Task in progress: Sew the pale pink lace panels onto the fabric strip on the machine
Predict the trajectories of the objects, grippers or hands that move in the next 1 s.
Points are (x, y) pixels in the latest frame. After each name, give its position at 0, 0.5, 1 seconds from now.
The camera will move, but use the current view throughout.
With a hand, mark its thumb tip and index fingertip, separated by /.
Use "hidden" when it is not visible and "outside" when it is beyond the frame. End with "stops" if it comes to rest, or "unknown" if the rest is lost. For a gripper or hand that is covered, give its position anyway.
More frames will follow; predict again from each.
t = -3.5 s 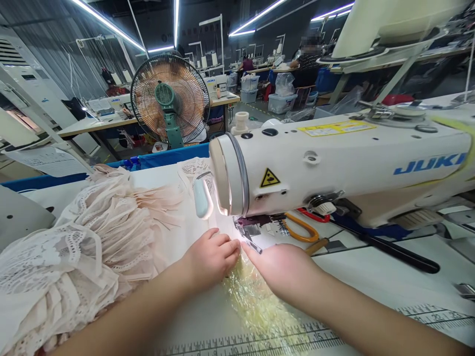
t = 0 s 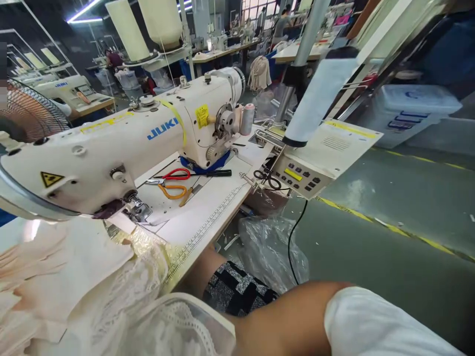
pale pink lace panel with band: (122, 289) (122, 289) (132, 323)

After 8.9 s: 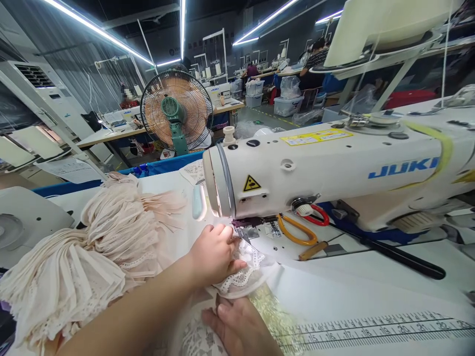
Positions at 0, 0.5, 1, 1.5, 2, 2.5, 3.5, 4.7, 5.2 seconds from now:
pale pink lace panel with band: (229, 277) (227, 277) (226, 290) (217, 295) (216, 294) (213, 292) (215, 274) (220, 279) (226, 271)
left hand: (246, 266)/(234, 245) (233, 243)/(232, 243) (244, 277)/(231, 245) (239, 275)/(236, 243) (232, 265)/(236, 259) (236, 258)/(237, 260) (225, 235)/(230, 233) (221, 261)/(231, 243) (222, 256)/(231, 237)
right hand: (223, 306)/(212, 279) (222, 305)/(210, 283) (257, 333)/(242, 315) (263, 278)/(252, 283) (255, 267)/(246, 273) (251, 257)/(247, 266) (254, 259)/(244, 259) (247, 284)/(240, 264) (253, 268)/(241, 254)

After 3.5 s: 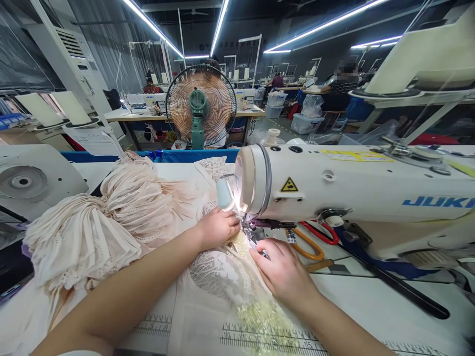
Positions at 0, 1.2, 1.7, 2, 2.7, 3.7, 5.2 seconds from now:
pale pink lace panel with band: (219, 265) (224, 270) (229, 265) (231, 265) (229, 255) (233, 241) (234, 237)
left hand: (234, 231)/(238, 230) (228, 254)/(239, 240) (228, 250)/(239, 235) (227, 248)/(238, 233) (224, 292)/(225, 237) (227, 250)/(234, 238) (234, 239)/(234, 228)
right hand: (261, 259)/(250, 256) (253, 279)/(245, 260) (259, 267)/(247, 252) (261, 263)/(249, 248) (277, 285)/(254, 272) (263, 276)/(247, 238) (288, 300)/(256, 280)

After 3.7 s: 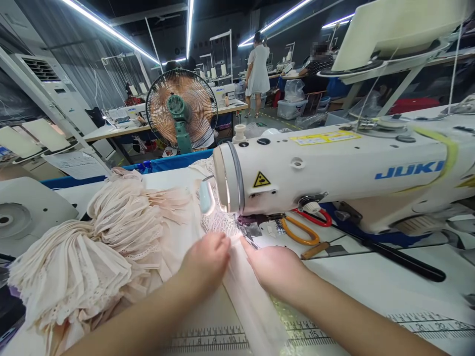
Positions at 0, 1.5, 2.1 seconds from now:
pale pink lace panel with band: (229, 242) (230, 238) (222, 218)
left hand: (222, 252)/(229, 239) (230, 240)/(229, 229) (235, 239)/(240, 243)
right hand: (262, 272)/(243, 236) (290, 293)/(256, 278) (280, 280)/(247, 254)

